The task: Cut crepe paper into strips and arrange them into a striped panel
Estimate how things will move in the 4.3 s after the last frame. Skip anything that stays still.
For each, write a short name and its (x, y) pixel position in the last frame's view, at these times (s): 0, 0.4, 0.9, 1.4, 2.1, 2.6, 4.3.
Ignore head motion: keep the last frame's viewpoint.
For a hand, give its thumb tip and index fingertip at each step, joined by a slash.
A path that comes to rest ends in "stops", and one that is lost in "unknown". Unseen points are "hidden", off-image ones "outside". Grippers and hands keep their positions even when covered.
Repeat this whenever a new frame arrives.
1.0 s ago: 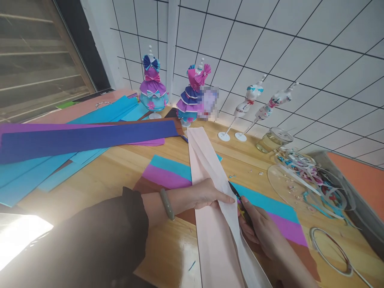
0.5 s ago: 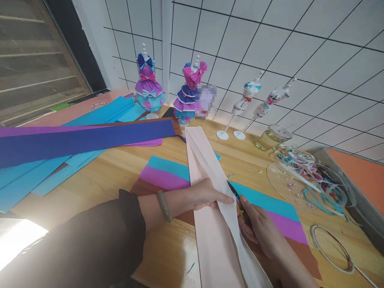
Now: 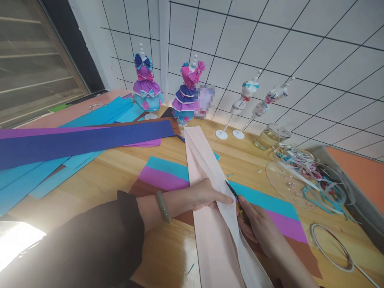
black and yellow thread snips: (238, 202) (238, 202) (239, 203) (237, 201) (233, 194) stops
left hand: (237, 203)/(239, 200) (238, 204)/(241, 203) (224, 176)/(225, 177) stops
right hand: (237, 196)/(243, 224) (237, 197)/(238, 219) (237, 197)/(236, 217) (238, 196)/(237, 219) (232, 187)/(237, 213) (229, 184)/(236, 210) (230, 186)/(231, 205)

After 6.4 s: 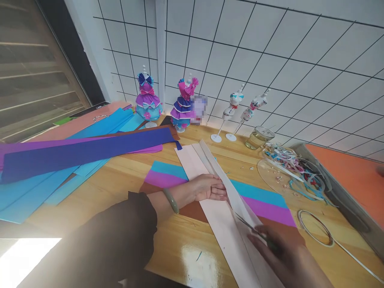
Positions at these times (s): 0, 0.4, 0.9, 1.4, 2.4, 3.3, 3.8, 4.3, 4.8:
black and yellow thread snips: (255, 232) (230, 197) (230, 205) (242, 213) (233, 208) (231, 202) (231, 202) (231, 202) (229, 199)
pale pink crepe paper sheet: (225, 210) (221, 207) (222, 209) (225, 213) (221, 211) (217, 207) stops
left hand: (224, 183)/(225, 183) (220, 178)/(223, 182) (225, 181)/(227, 187) (219, 190)/(219, 183) (221, 195)/(222, 188) stops
right hand: (249, 240)/(250, 238) (231, 200)/(231, 195) (236, 212)/(232, 205) (247, 218)/(244, 230) (236, 202)/(235, 223) (232, 201)/(242, 223) (231, 201)/(241, 219) (230, 200)/(240, 219) (230, 196)/(239, 217)

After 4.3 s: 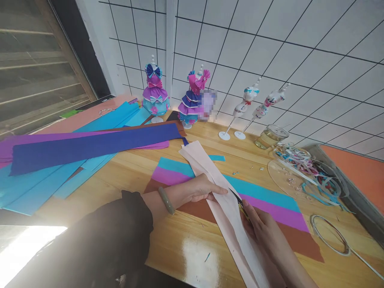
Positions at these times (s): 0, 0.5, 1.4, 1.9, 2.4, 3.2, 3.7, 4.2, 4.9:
black and yellow thread snips: (241, 204) (240, 201) (236, 195) (238, 195) (236, 194) (235, 193) (235, 192) (231, 187) (230, 185)
left hand: (232, 195)/(232, 188) (233, 196)/(233, 187) (233, 195)/(232, 187) (234, 196)/(234, 187) (234, 196)/(233, 187) (232, 193)/(234, 186) (228, 181)/(225, 176) stops
right hand: (241, 202)/(251, 222) (241, 197)/(250, 220) (237, 189)/(241, 217) (238, 191)/(245, 211) (236, 189)/(245, 208) (235, 189)/(245, 208) (236, 187)/(243, 206) (231, 183)/(239, 200) (230, 182)/(240, 200)

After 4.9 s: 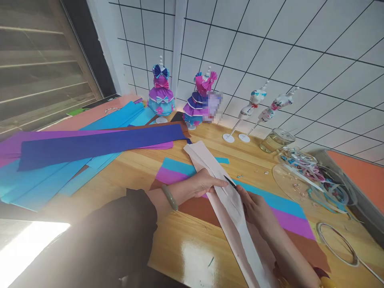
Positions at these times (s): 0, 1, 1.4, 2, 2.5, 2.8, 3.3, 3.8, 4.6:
black and yellow thread snips: (236, 189) (234, 184) (234, 183) (232, 180) (232, 180) (233, 180) (232, 179) stops
left hand: (234, 186)/(232, 177) (232, 181)/(229, 174) (224, 173)/(221, 168) stops
right hand: (236, 186)/(246, 204) (234, 183)/(240, 200) (234, 181)/(239, 198) (233, 177)/(236, 195) (232, 177)/(236, 194) (234, 177)/(238, 195) (232, 177)/(236, 195) stops

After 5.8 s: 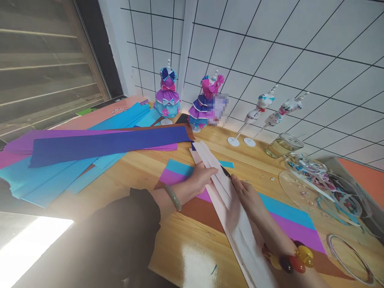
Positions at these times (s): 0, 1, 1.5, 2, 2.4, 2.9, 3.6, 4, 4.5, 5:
black and yellow thread snips: (231, 178) (230, 177) (230, 177) (229, 179) (247, 202) (243, 194) (239, 184) (237, 182) (242, 182) (237, 183)
pale pink crepe paper sheet: (230, 209) (230, 208) (230, 207) (228, 207) (231, 206) (234, 206) (227, 194) stops
left hand: (223, 171)/(219, 164) (221, 171)/(218, 166) (223, 170)/(218, 165) (217, 162)/(214, 158) stops
right hand: (230, 175)/(231, 192) (230, 176)/(233, 192) (229, 175)/(235, 192) (230, 177)/(236, 193) (251, 198)/(253, 219) unknown

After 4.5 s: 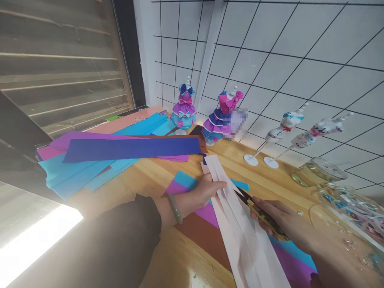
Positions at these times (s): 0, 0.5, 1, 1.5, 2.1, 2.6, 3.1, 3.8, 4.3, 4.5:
black and yellow thread snips: (258, 211) (252, 211) (255, 214) (249, 209) (242, 202) (240, 199) (240, 198) (239, 197) stops
left hand: (229, 185)/(229, 180) (230, 182)/(227, 177) (229, 182)/(226, 178) (230, 182)/(226, 178) (228, 185)/(227, 180) (229, 187)/(229, 178) (229, 187)/(229, 180) (230, 187)/(230, 179) (225, 177)/(225, 175) (227, 179)/(227, 176)
right hand: (252, 197)/(254, 219) (247, 196)/(249, 220) (249, 198)/(255, 225) (245, 198)/(248, 218) (240, 193)/(240, 213) (238, 192)/(245, 212) (236, 190)/(245, 212) stops

